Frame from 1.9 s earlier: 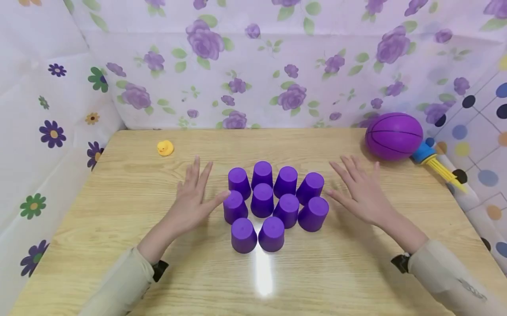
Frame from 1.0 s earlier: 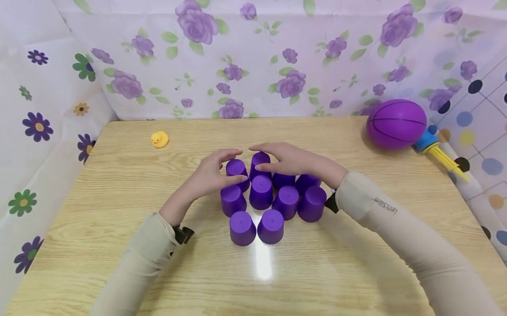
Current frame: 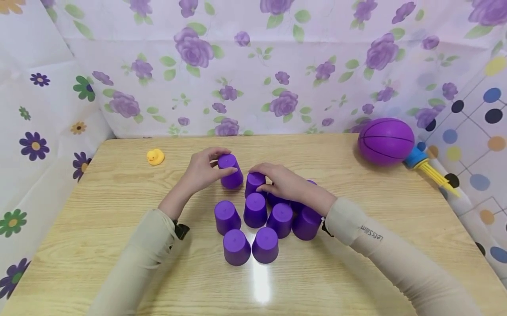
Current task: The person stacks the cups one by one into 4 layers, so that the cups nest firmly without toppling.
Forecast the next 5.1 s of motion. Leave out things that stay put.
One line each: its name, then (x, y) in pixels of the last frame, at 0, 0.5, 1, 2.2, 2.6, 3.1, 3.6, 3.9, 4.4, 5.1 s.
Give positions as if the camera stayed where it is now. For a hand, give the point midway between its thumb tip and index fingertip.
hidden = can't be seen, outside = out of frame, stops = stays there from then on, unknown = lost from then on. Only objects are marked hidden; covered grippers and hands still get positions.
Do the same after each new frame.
purple plastic cup: (255, 183) (255, 182) (256, 182) (268, 158) (258, 161) (251, 163) (245, 165) (253, 172) stops
purple plastic cup: (227, 216) (227, 216) (227, 216) (225, 220) (224, 219) (224, 218) (224, 218) (224, 218) (224, 217) (233, 175)
left hand: (232, 161) (239, 155) (235, 152) (227, 212) (225, 213) (225, 213) (225, 212) (225, 212) (224, 210) (232, 170)
right hand: (250, 179) (250, 180) (250, 180) (267, 154) (260, 156) (255, 160) (253, 160) (260, 156) (275, 178) (274, 186)

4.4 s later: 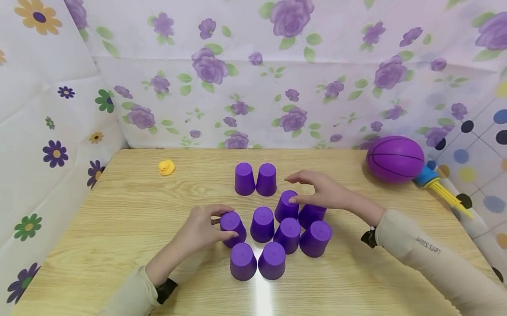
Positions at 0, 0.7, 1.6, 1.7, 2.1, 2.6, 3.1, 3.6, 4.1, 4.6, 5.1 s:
purple plastic cup: (233, 228) (244, 187) (291, 164) (291, 166) (292, 171) (290, 175) (290, 174) (289, 179) stops
purple plastic cup: (287, 205) (289, 204) (290, 204) (290, 204) (290, 203) (289, 204) (289, 203) (290, 203) (287, 202) (293, 182) (315, 168)
left hand: (234, 221) (243, 181) (288, 157) (290, 160) (292, 168) (290, 173) (291, 172) (280, 172) (271, 210) (270, 216) (262, 219)
right hand: (284, 190) (283, 198) (284, 200) (284, 199) (285, 199) (284, 199) (284, 199) (285, 198) (281, 193) (288, 175) (309, 160)

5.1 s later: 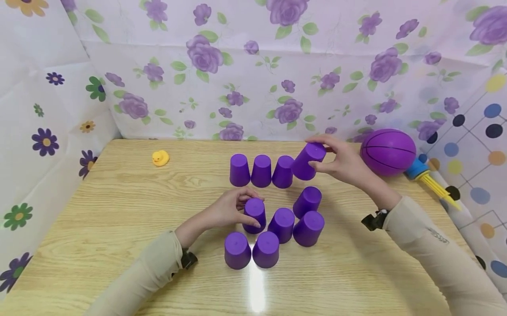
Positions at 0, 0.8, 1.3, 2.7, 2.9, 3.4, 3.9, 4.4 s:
purple plastic cup: (309, 161) (311, 170) (307, 172) stops
purple plastic cup: (254, 215) (253, 215) (253, 215) (249, 201) (244, 185) (242, 157) (250, 144) (252, 148)
left hand: (256, 211) (255, 211) (256, 211) (250, 196) (244, 179) (240, 146) (246, 136) (251, 140)
right hand: (303, 152) (306, 160) (302, 163) (307, 182) (306, 189) (303, 195) stops

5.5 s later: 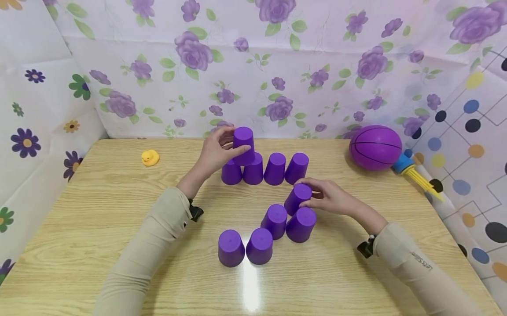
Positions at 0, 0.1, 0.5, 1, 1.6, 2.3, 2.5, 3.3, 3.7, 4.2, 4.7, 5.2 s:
purple plastic cup: (299, 197) (298, 197) (298, 198) (299, 196) (311, 171) (282, 148) (275, 145) (263, 145) (261, 145) (272, 145) stops
purple plastic cup: (231, 248) (231, 248) (231, 248) (231, 248) (231, 248) (232, 253) (232, 252) (232, 253) (231, 252) (228, 250) (222, 212) (258, 165)
left hand: (241, 139) (240, 139) (239, 138) (220, 170) (235, 234) (232, 245) (233, 246) (232, 249) (232, 249) (228, 244) (219, 206) (254, 159)
right hand: (294, 194) (294, 194) (294, 194) (296, 191) (310, 160) (279, 138) (271, 135) (262, 137) (261, 138) (282, 135) (285, 176) (296, 210)

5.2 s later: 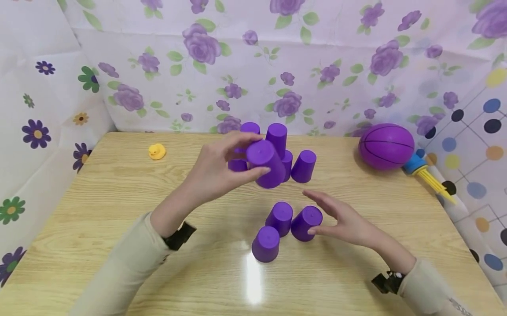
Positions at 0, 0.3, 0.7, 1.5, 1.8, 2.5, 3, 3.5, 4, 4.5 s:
purple plastic cup: (265, 163) (285, 144) (302, 132) (306, 136) (306, 141) (303, 143) stops
purple plastic cup: (307, 223) (307, 223) (309, 222) (309, 223) (310, 223) (311, 223) (311, 224) (311, 224) (309, 224) (313, 214)
left hand: (261, 157) (283, 137) (303, 125) (310, 128) (311, 133) (307, 135) (305, 135) (305, 160) (286, 232) (280, 235)

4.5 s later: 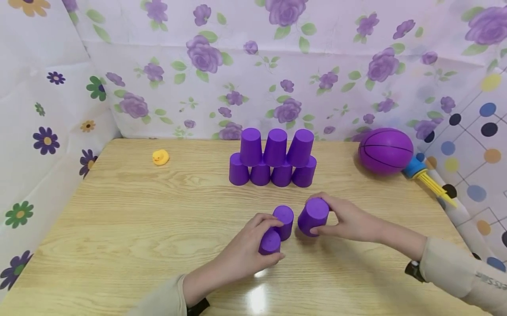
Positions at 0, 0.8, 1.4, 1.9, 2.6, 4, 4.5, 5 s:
purple plastic cup: (313, 217) (321, 133) (296, 115) (294, 118) stops
purple plastic cup: (269, 246) (268, 247) (267, 248) (267, 248) (267, 248) (252, 214) (239, 184) (233, 143)
left hand: (280, 237) (274, 245) (270, 249) (271, 250) (271, 250) (254, 214) (240, 178) (230, 134)
right hand: (304, 214) (313, 131) (289, 111) (286, 114) (285, 111) (290, 181) (273, 211) (274, 220)

